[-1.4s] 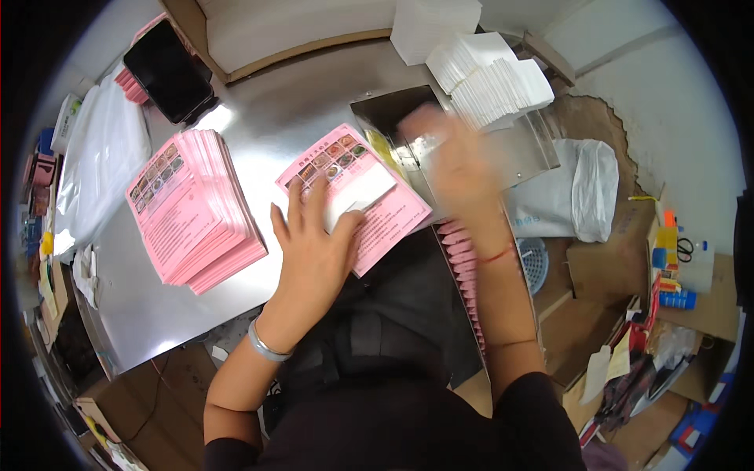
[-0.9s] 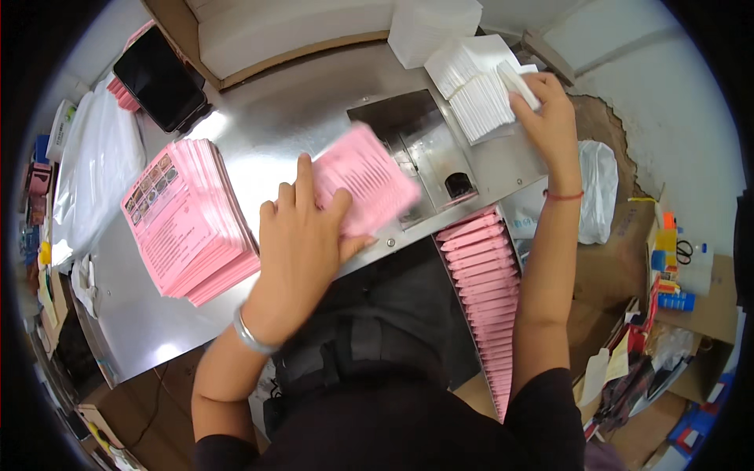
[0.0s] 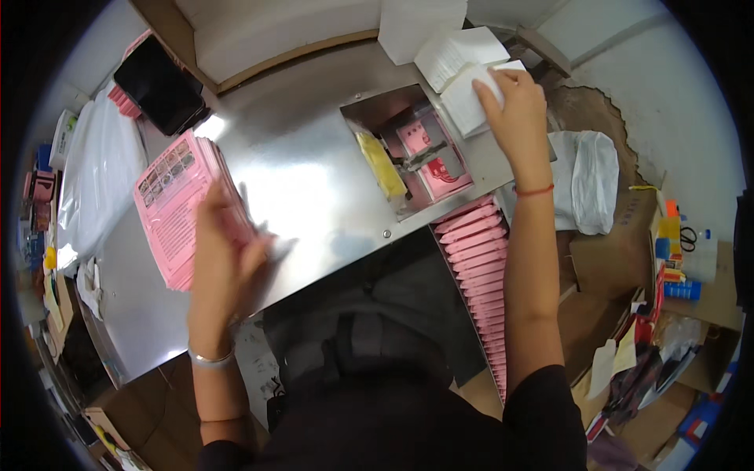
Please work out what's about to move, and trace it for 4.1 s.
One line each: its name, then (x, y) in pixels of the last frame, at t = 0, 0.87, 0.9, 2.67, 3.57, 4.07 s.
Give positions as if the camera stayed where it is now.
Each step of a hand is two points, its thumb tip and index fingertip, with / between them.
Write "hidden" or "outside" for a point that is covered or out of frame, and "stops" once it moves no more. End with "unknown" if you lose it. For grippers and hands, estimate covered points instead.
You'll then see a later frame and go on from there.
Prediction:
pink printed leaflet: (177, 210) (362, 216) (365, 215) (389, 159) hidden hidden
pink printed leaflet: hidden (174, 217) (174, 217) (180, 209) (330, 185) (338, 187)
stack of folded white tissues: (475, 100) (479, 142) stops
folded white tissue: (504, 74) (515, 125) (514, 135) hidden hidden hidden
left hand: (249, 225)/(211, 188) (375, 247)/(357, 223) (371, 247)/(359, 220) (190, 214)/(163, 200) (330, 236)/(333, 216) (347, 224)/(320, 186)
right hand: (481, 82)/(488, 72) (508, 148)/(509, 118) (504, 156)/(504, 125) (439, 143)/(441, 134) (364, 196)/(352, 177) (492, 152)/(495, 136)

